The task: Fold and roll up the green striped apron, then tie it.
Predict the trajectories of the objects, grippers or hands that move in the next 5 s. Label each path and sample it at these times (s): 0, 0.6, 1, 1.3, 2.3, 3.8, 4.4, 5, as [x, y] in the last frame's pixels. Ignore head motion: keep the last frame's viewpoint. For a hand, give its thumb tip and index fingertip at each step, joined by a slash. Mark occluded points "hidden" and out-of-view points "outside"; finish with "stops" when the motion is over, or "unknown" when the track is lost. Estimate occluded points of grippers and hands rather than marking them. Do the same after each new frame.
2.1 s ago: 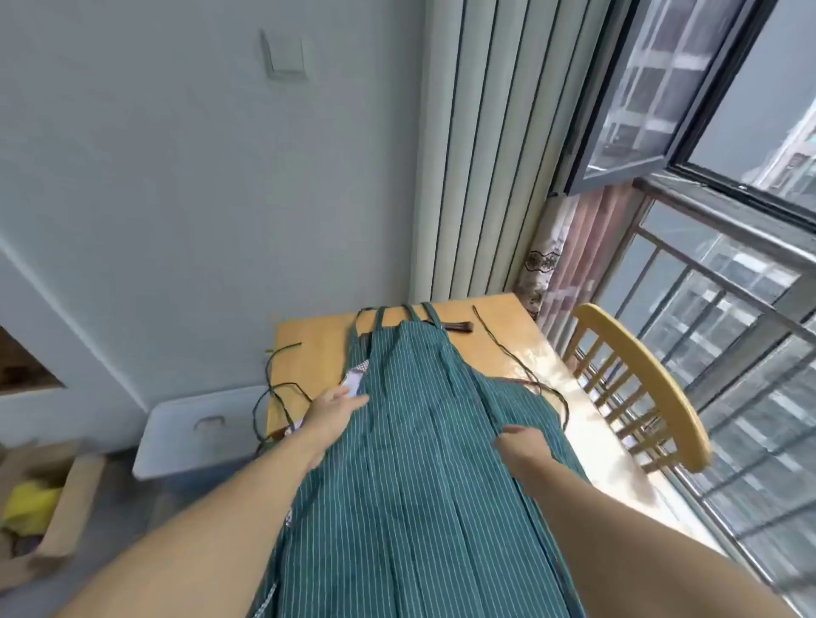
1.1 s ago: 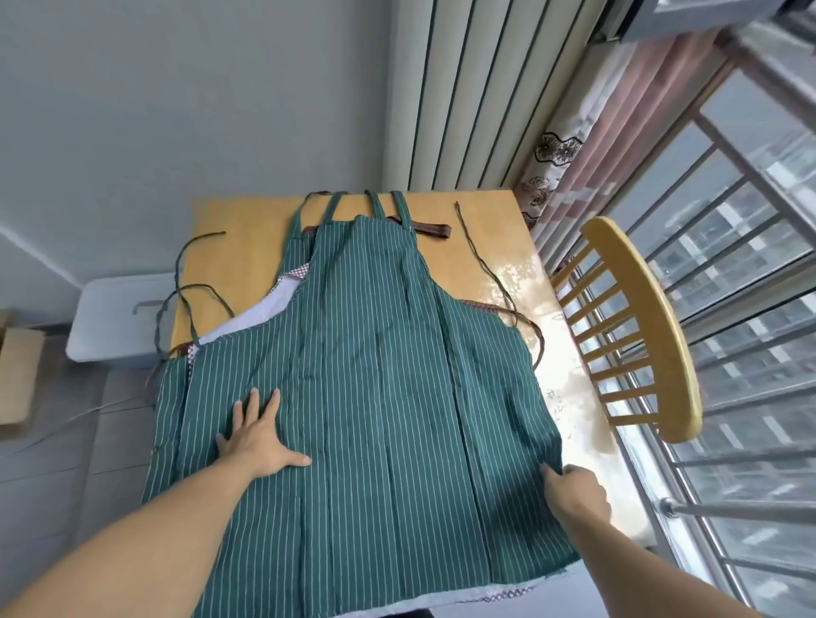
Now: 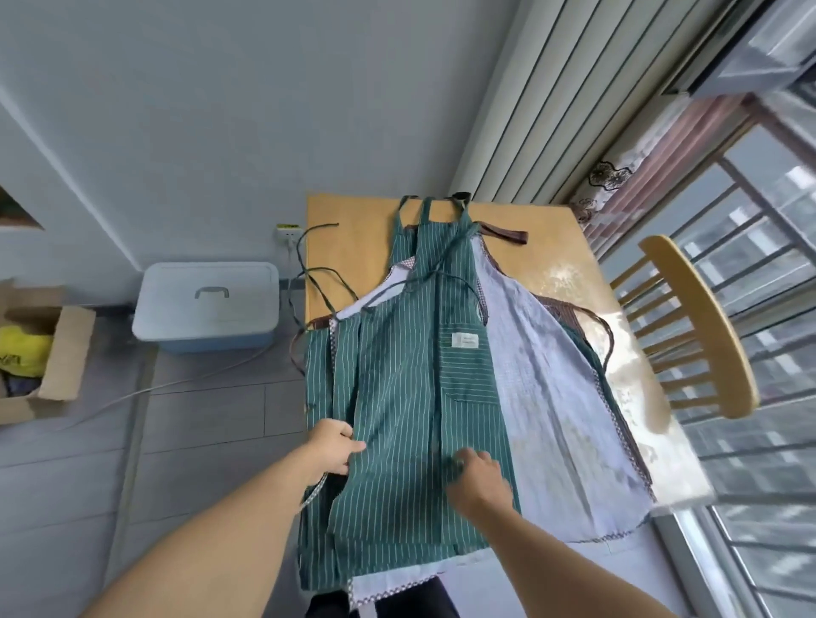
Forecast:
green striped apron: [414, 408] [426, 411] [422, 376] [423, 371] [414, 347] [405, 360] [403, 402] [420, 426]
left hand: [363, 449]/[358, 446] [385, 326]/[393, 360] [383, 280]/[377, 290] [299, 255]/[301, 257] [365, 331]/[360, 299] [360, 340]/[315, 344] [349, 471]/[315, 450] [352, 542]/[329, 556]
right hand: [463, 488]/[456, 453] [474, 380]/[471, 363] [453, 324]/[465, 292] [454, 316]/[459, 289] [454, 249]/[455, 236] [442, 320]/[459, 293] [470, 482]/[495, 477] [511, 512]/[524, 512]

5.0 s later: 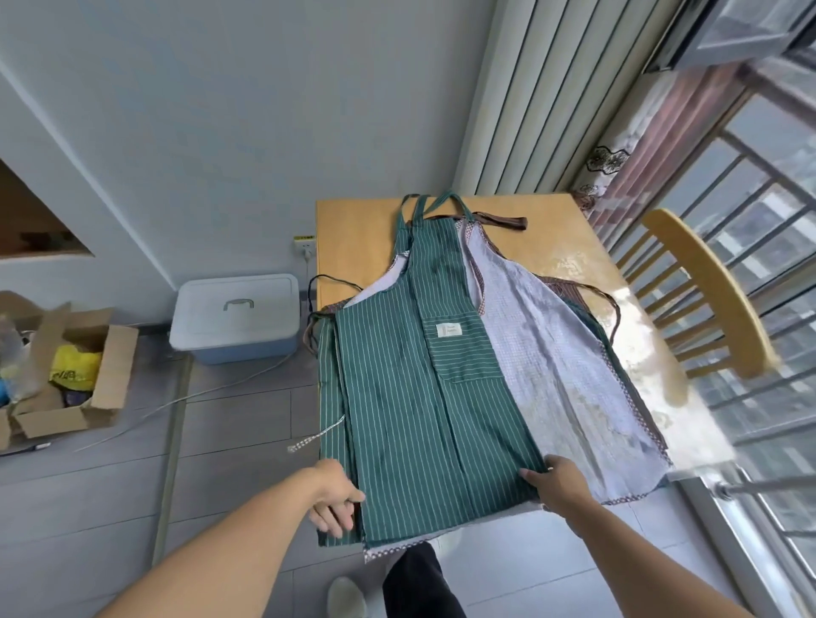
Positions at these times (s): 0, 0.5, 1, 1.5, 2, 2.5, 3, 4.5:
green striped apron: [427, 395] [426, 399] [396, 388] [392, 399] [395, 398] [399, 427] [404, 422] [403, 375]
left hand: [366, 499]/[345, 514] [403, 497]/[407, 422] [366, 418]/[361, 394] [365, 419]/[352, 415] [421, 458]/[419, 427] [396, 475]/[398, 500] [409, 420]/[375, 407] [377, 304]/[362, 300]
right hand: [520, 474]/[534, 475] [495, 436]/[486, 432] [392, 488]/[386, 490] [437, 464]/[448, 434] [446, 469]/[452, 431] [431, 415]/[450, 441] [427, 413]/[447, 366] [406, 321]/[419, 318]

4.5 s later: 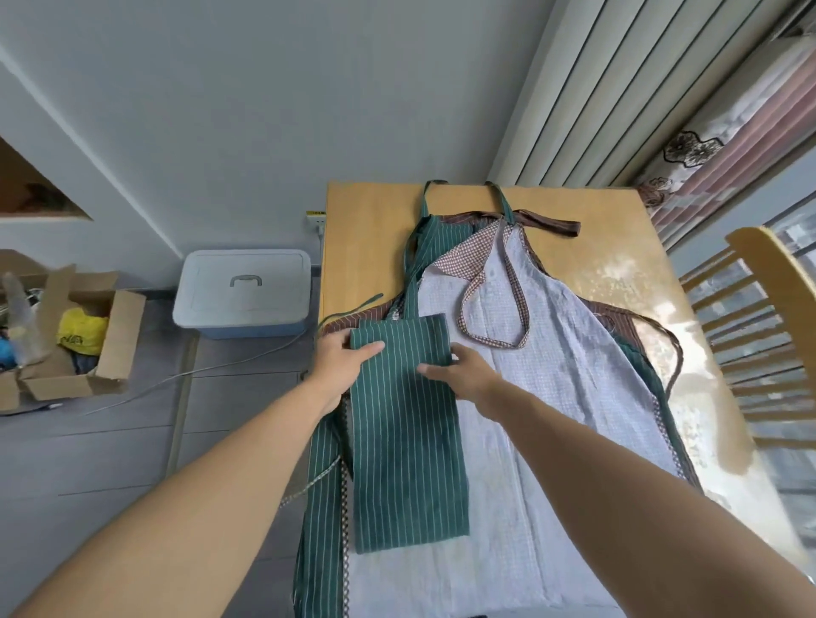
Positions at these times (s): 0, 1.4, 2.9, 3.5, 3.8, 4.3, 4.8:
green striped apron: [408, 431] [398, 423] [405, 442] [404, 455] [409, 454] [401, 454] [399, 456]
left hand: [383, 341]/[367, 329] [398, 407]/[382, 330] [376, 476]/[356, 501] [366, 441]/[345, 459] [376, 430]/[357, 445] [347, 452]/[325, 479] [204, 434]/[197, 419]
right hand: [417, 365]/[434, 354] [410, 427]/[422, 387] [455, 446]/[463, 461] [446, 455]/[453, 460] [449, 454]/[457, 458] [413, 466]/[393, 419] [421, 469]/[393, 417]

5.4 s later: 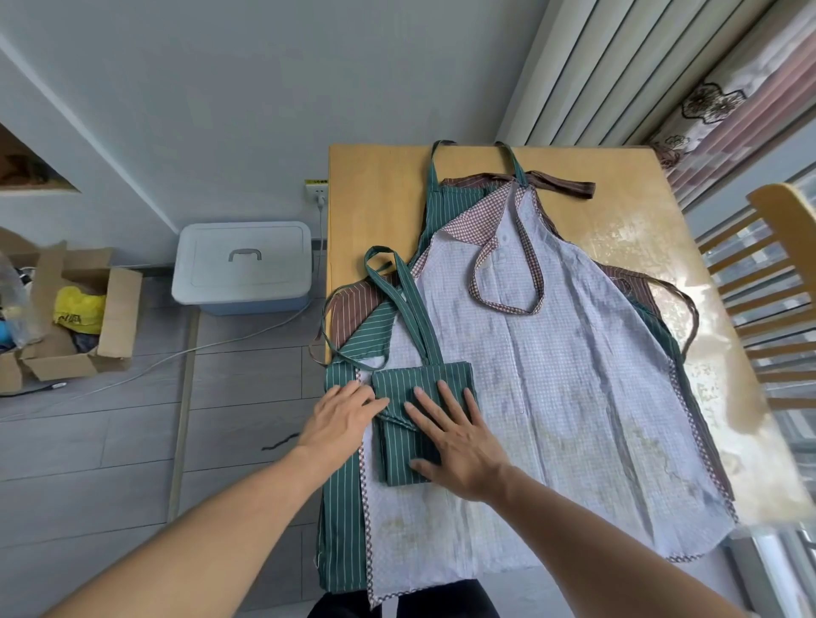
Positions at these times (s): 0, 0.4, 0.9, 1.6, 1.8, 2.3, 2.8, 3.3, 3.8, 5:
green striped apron: [418, 423] [423, 423] [423, 398] [423, 390] [420, 389] [415, 390] [452, 400] [539, 371] [601, 394] [560, 337]
left hand: [352, 420]/[386, 384] [337, 425]/[383, 369] [396, 431]/[405, 403] [395, 390]/[383, 366] [391, 392]/[380, 365] [420, 399]/[408, 371] [454, 423]/[445, 388] [536, 443]/[532, 362] [621, 360]/[602, 359] [565, 302]/[545, 309]
right hand: [412, 459]/[411, 401] [449, 488]/[431, 428] [448, 425]/[446, 409] [450, 373]/[464, 390] [439, 367]/[446, 377] [435, 374]/[438, 354] [453, 341]/[464, 349] [582, 277]/[553, 298] [628, 300]/[623, 287] [567, 346]/[589, 313]

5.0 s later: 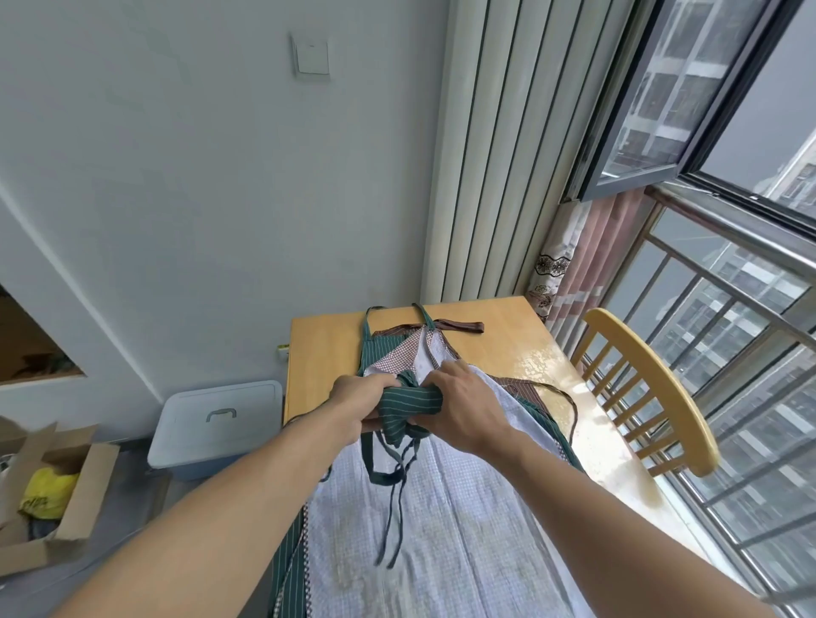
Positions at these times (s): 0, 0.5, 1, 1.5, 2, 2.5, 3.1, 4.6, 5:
green striped apron: [407, 408] [421, 381] [417, 376] [420, 381] [417, 376] [398, 356] [428, 406] [419, 404] [404, 341]
left hand: [402, 385]/[397, 393] [418, 394]/[418, 371] [409, 408]/[416, 392] [422, 388]/[429, 387] [424, 392]/[421, 373] [405, 368]/[394, 357] [419, 423]/[423, 380] [417, 416]/[418, 402] [408, 353]/[401, 341]
right hand: [410, 412]/[423, 392] [422, 385]/[419, 378] [422, 392]/[412, 377] [425, 407]/[425, 383] [432, 381]/[432, 366] [429, 406]/[433, 408] [430, 341]/[459, 348] [417, 355]/[447, 376] [435, 353]/[433, 376]

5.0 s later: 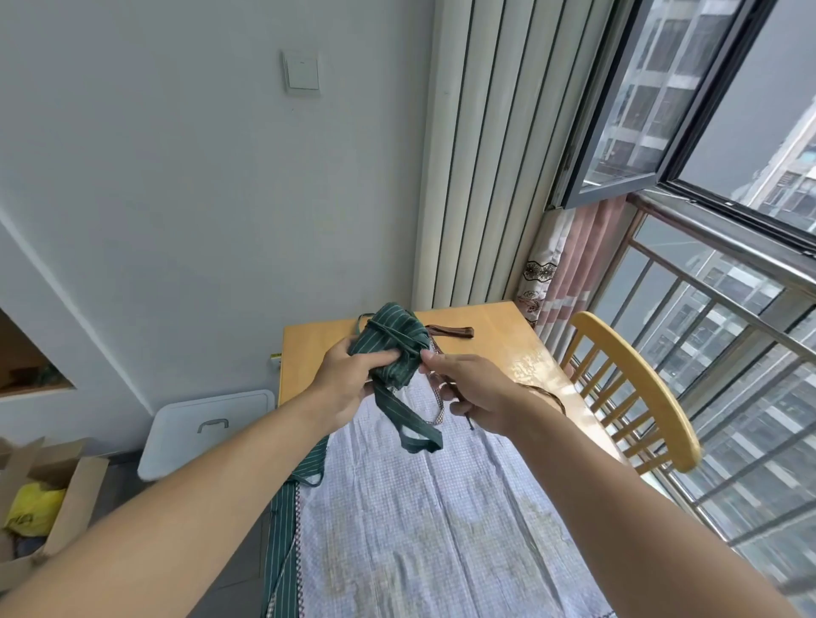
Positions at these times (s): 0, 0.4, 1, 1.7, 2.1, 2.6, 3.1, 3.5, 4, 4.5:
green striped apron: [391, 343] [409, 345] [403, 428] [408, 434] [426, 334] [396, 532] [401, 542] [404, 547] stops
left hand: [396, 354]/[389, 344] [416, 361]/[399, 345] [397, 452]/[391, 411] [392, 423]/[391, 407] [416, 344]/[405, 324] [384, 508]/[386, 502] [394, 519]/[382, 497] [405, 531]/[409, 519] [409, 526]/[413, 533] [394, 520]/[392, 531]
right hand: [421, 354]/[420, 377] [446, 369]/[435, 368] [408, 396]/[406, 403] [417, 427]/[436, 403] [434, 333]/[449, 304] [405, 522]/[417, 491] [419, 523]/[411, 503] [418, 535]/[412, 528] [412, 535]/[409, 520] [429, 532]/[428, 542]

